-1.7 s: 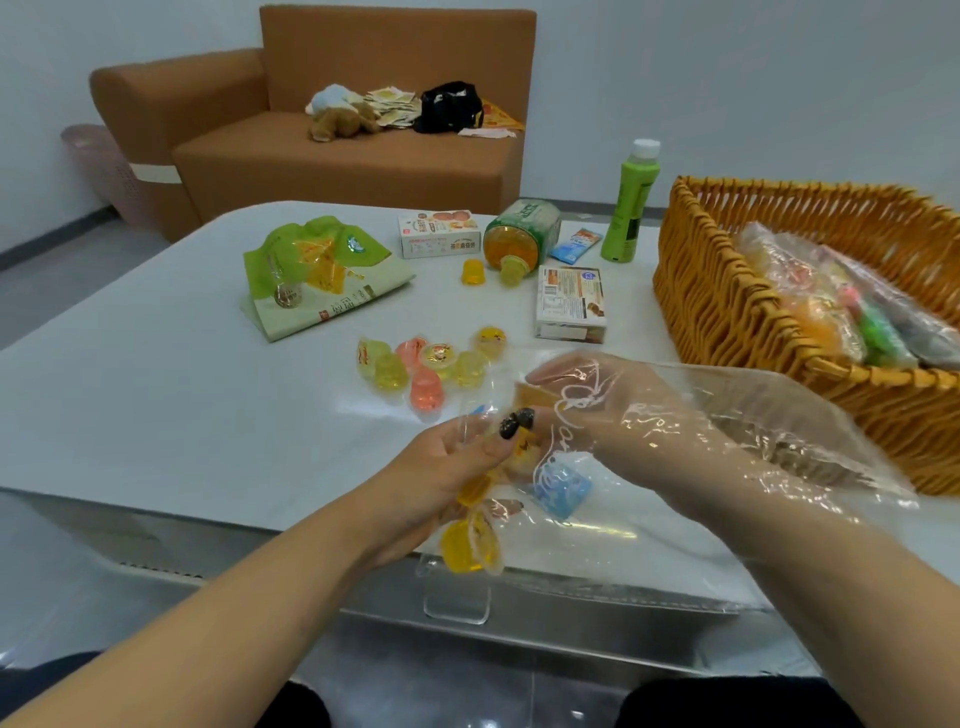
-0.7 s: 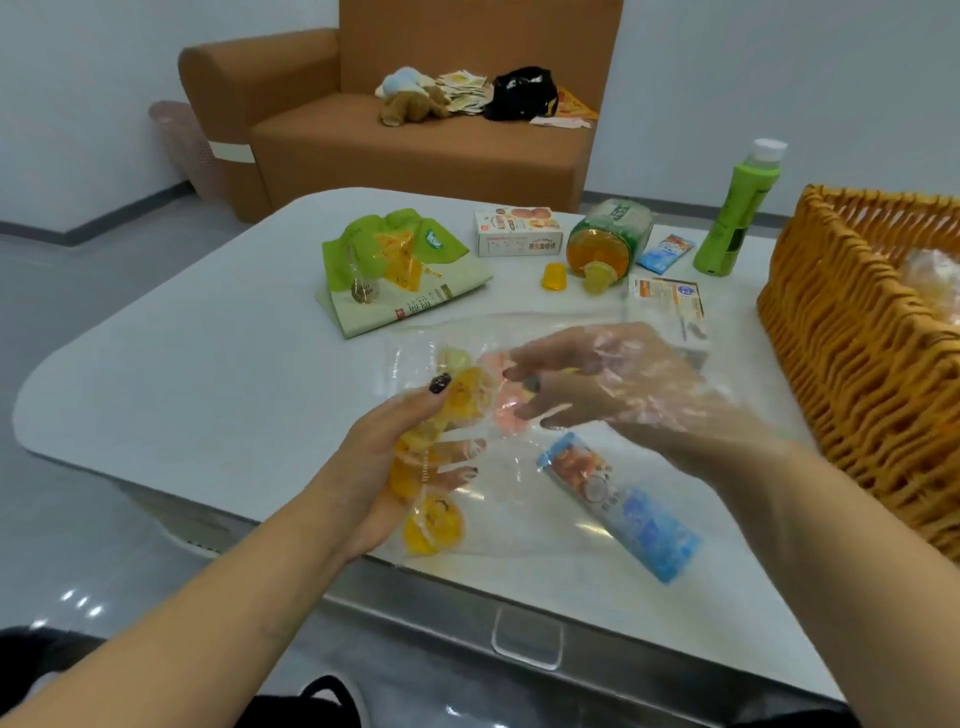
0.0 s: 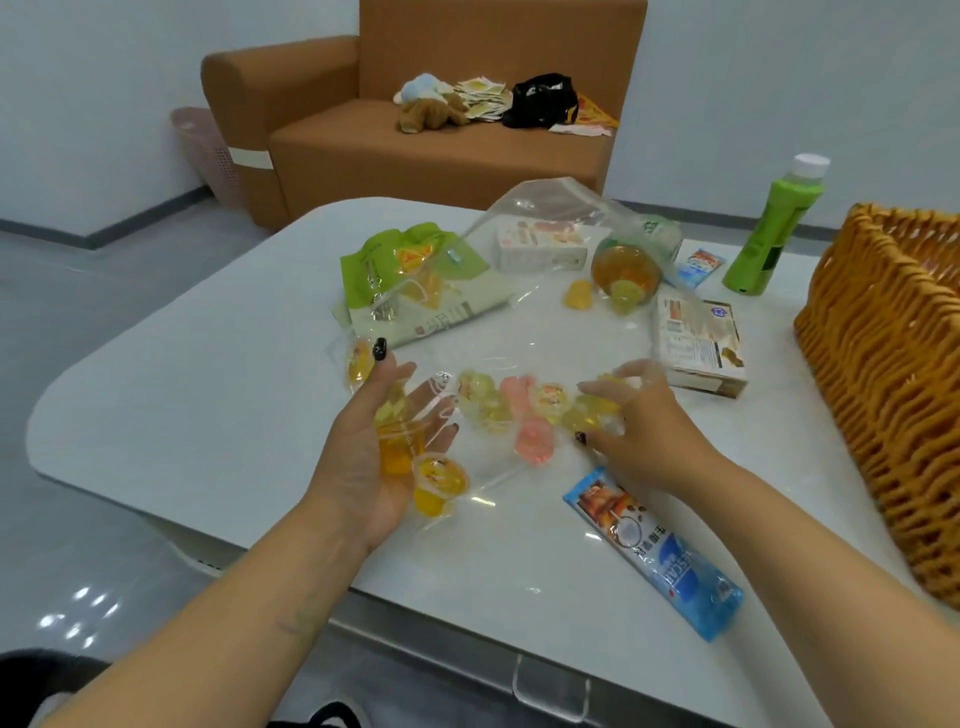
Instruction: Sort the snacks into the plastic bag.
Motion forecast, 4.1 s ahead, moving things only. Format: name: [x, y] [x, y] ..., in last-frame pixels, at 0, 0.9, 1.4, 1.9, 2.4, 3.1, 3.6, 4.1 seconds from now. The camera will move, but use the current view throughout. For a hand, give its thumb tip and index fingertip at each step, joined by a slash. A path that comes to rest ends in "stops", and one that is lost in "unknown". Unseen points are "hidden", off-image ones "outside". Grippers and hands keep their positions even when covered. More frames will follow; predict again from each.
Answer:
clear plastic bag: [502, 338] [673, 525] [672, 523] [638, 473] [495, 365] [455, 330] [525, 347] [606, 426]
orange jelly cup: [362, 362] [539, 425] [521, 427] [495, 406] [378, 371] [339, 338] [388, 350] [463, 373]
orange jelly cup: [606, 395] [786, 518] [640, 536] [530, 554] [457, 459] [429, 428] [479, 445] [523, 504]
pink jelly cup: [534, 440] [534, 440] [534, 440] [534, 440] [534, 440] [542, 425] [603, 401] [834, 432]
green jelly cup: [582, 416] [582, 416] [582, 416] [582, 416] [582, 416] [570, 402] [664, 423] [891, 474]
left hand: [398, 352]/[425, 365] [533, 418]/[564, 441] [513, 427]/[543, 436] [481, 407]/[515, 413] [365, 360]/[405, 367] [325, 334]/[371, 343] [377, 342]/[416, 346] [457, 370]/[478, 371]
right hand: [581, 430]/[581, 383] [865, 595]/[761, 491] [735, 515]/[721, 521] [597, 557]/[537, 506] [624, 380]/[631, 358] [528, 426]/[556, 368] [589, 389]/[594, 369] [823, 419]/[811, 370]

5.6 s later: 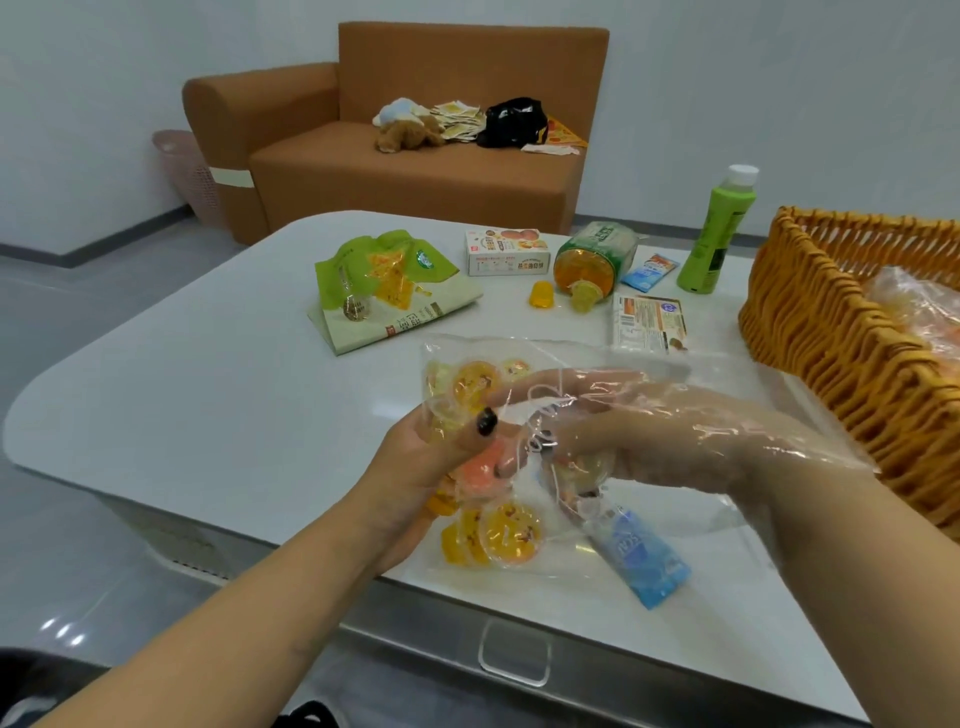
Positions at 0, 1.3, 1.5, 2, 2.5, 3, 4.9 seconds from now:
clear plastic bag: [615, 458] [430, 350] [386, 327] [355, 298] [451, 319] [467, 301] [667, 540]
orange jelly cup: [475, 384] [301, 375] [264, 364] [242, 350] [331, 351] [354, 339] [506, 436]
orange jelly cup: [510, 531] [413, 440] [390, 407] [374, 378] [455, 396] [471, 373] [558, 627]
pink jelly cup: [483, 470] [391, 405] [355, 374] [330, 346] [421, 361] [437, 338] [593, 583]
green jelly cup: [578, 474] [355, 376] [326, 357] [298, 335] [388, 344] [407, 328] hidden
green jelly cup: [439, 378] [439, 378] [439, 378] [449, 381] [648, 452] [651, 465] [651, 465]
left hand: [509, 418]/[509, 404] [355, 360]/[371, 362] [325, 332]/[336, 347] [293, 304]/[313, 330] [390, 317]/[397, 333] [405, 298]/[412, 319] [563, 474]/[557, 459]
right hand: [551, 461]/[541, 451] [562, 306]/[551, 293] [482, 355]/[513, 324] [433, 380]/[460, 360] [620, 453]/[646, 428] [563, 317]/[594, 289] unknown

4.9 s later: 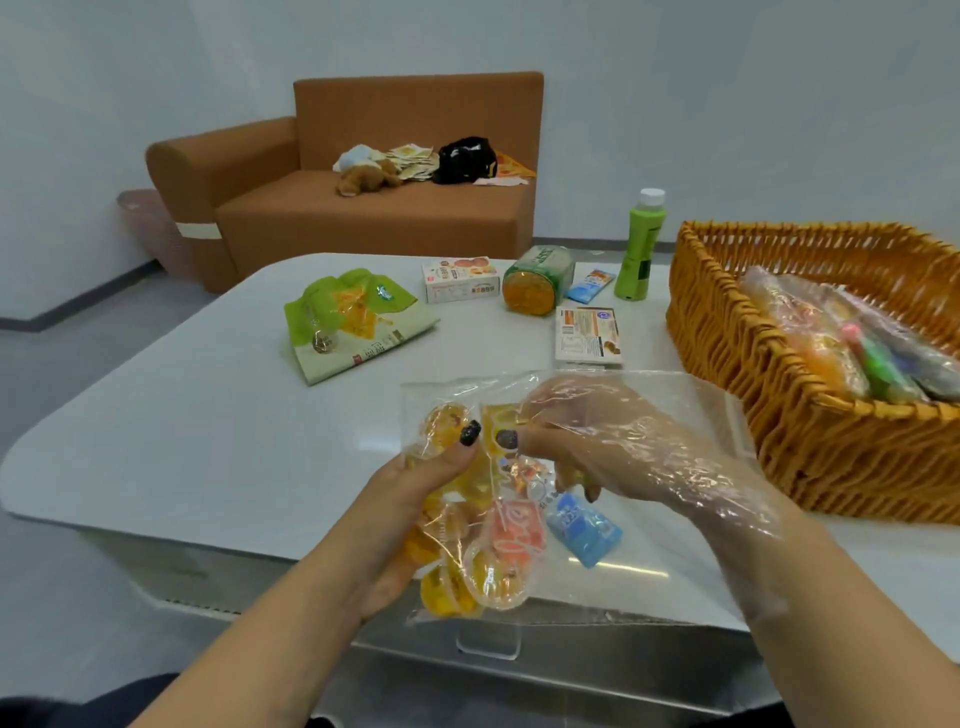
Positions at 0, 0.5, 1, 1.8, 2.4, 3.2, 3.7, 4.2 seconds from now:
clear plastic bag: [578, 495] [586, 494] [567, 459] [455, 361] [462, 367] [503, 422] [528, 448] [533, 474]
orange jelly cup: [446, 428] [439, 444] [433, 433] hidden hidden [388, 428] [403, 429] [419, 429]
pink jelly cup: [514, 530] [531, 550] [508, 549] [456, 433] [429, 447] [429, 495] [442, 511] [454, 526]
green jelly cup: [457, 382] [457, 382] [457, 382] [457, 382] [565, 399] [688, 418] [670, 402] [485, 448]
orange jelly cup: hidden [496, 453] [481, 428] hidden hidden hidden hidden hidden
green jelly cup: hidden [562, 498] [507, 492] hidden hidden hidden hidden hidden
left hand: [486, 449]/[494, 446] [501, 460]/[520, 464] [486, 452]/[519, 442] [391, 379]/[455, 373] [396, 384]/[448, 394] [428, 433]/[451, 425] [444, 448]/[465, 440] [462, 471]/[486, 451]

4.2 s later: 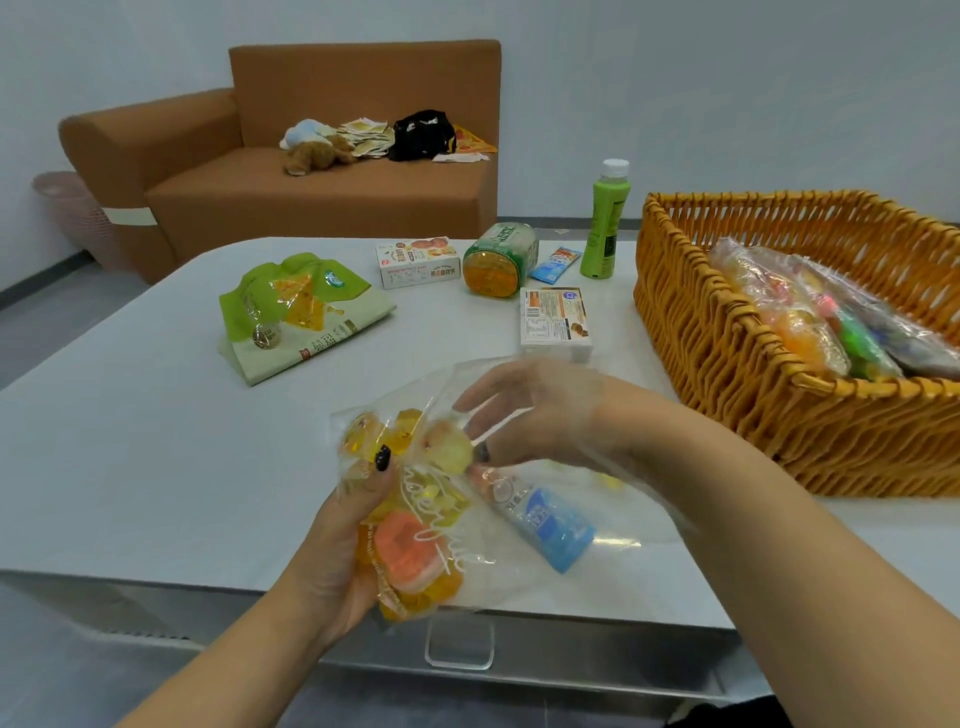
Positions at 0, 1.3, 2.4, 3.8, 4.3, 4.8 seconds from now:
clear plastic bag: [495, 480] [465, 447] [498, 481] [472, 438] [484, 461] [495, 465]
orange jelly cup: [362, 437] [344, 444] [373, 447] [344, 447] [360, 445] [367, 447]
pink jelly cup: [406, 546] [399, 535] [424, 548] [407, 527] [419, 538] [410, 547]
pink jelly cup: hidden hidden [547, 479] [476, 508] [495, 534] [487, 550]
green jelly cup: [447, 446] [414, 435] [452, 452] [426, 428] [447, 442] [438, 447]
green jelly cup: [607, 479] [607, 479] hidden [594, 466] [654, 397] [472, 398]
left hand: [408, 487]/[444, 454] [381, 446]/[430, 447] [419, 483]/[460, 456] [372, 434]/[430, 439] [395, 440]/[446, 444] [410, 475]/[453, 455]
right hand: [476, 456]/[452, 420] [570, 434]/[593, 411] [536, 479]/[506, 427] [553, 448]/[582, 419] [580, 379]/[551, 394] [459, 405]/[449, 380]

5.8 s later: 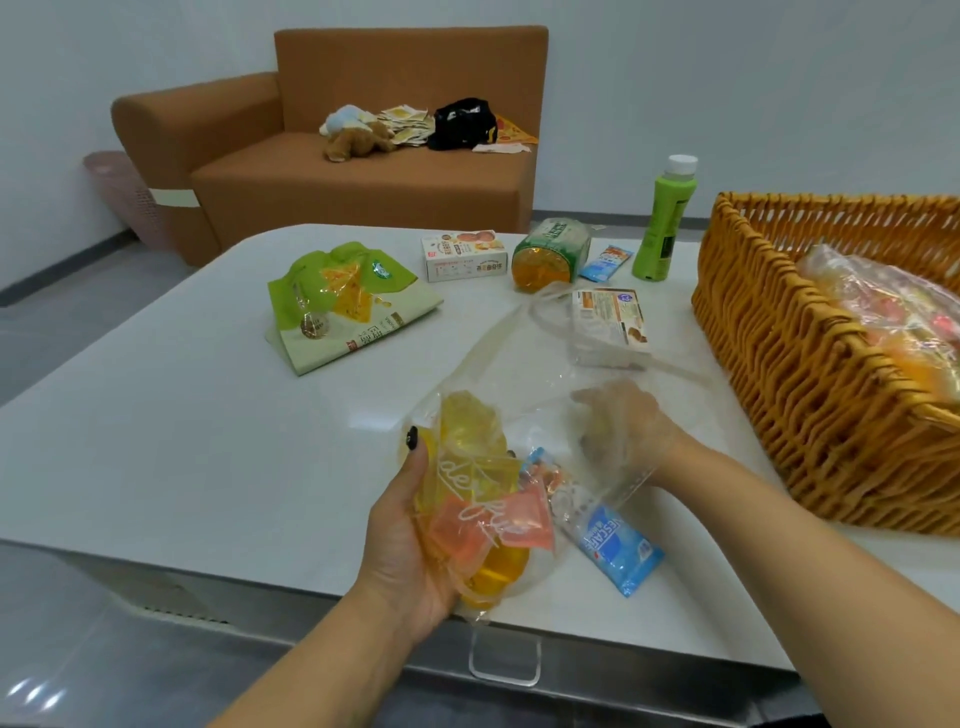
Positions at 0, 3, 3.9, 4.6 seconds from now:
clear plastic bag: [518, 435] [532, 415] [598, 466] [601, 484]
left hand: [430, 434]/[493, 441] [487, 433]/[551, 485] [499, 402]/[514, 373] [487, 434]/[493, 393]
right hand: [593, 438]/[582, 410] [572, 370]/[561, 375] [695, 423]/[660, 395] [730, 440]/[709, 434]

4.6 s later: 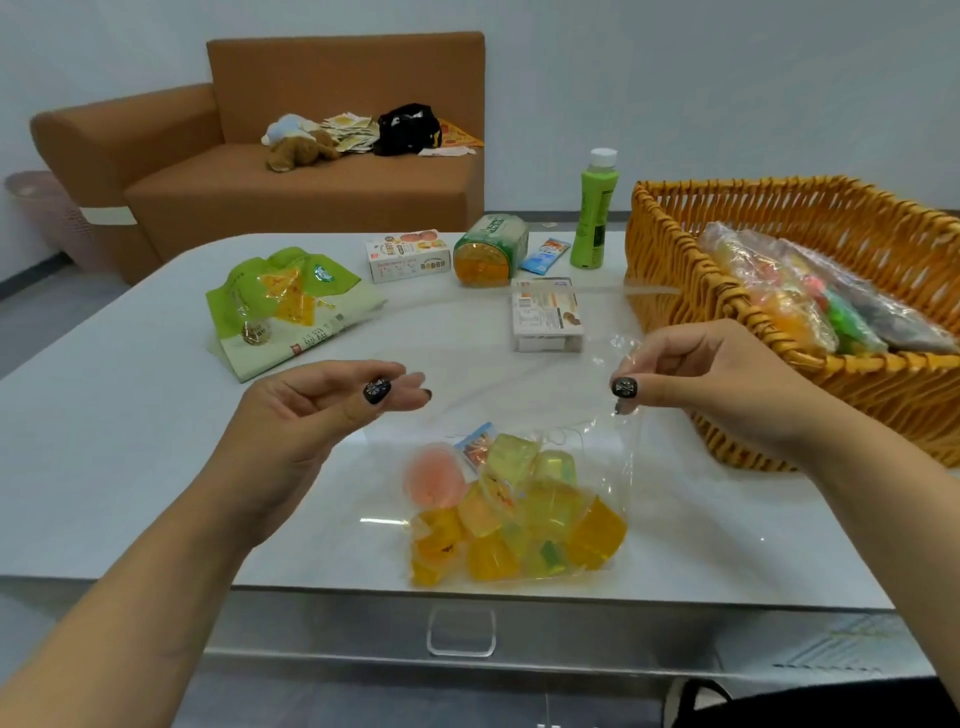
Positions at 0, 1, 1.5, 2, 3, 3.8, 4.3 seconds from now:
clear plastic bag: [510, 443] [501, 532] [502, 522] [512, 514] [523, 518] [516, 517] [507, 517]
left hand: [388, 399]/[407, 369] [387, 459]/[393, 469] [398, 456]/[394, 426] [419, 491]/[405, 437] [537, 620]/[547, 449] [523, 570]/[475, 441] [468, 476]/[387, 427]
right hand: [624, 394]/[611, 393] [627, 442]/[596, 434] [615, 494]/[586, 446] [629, 488]/[598, 438] [615, 500]/[615, 404] [537, 414]/[552, 399] [555, 417]/[557, 419]

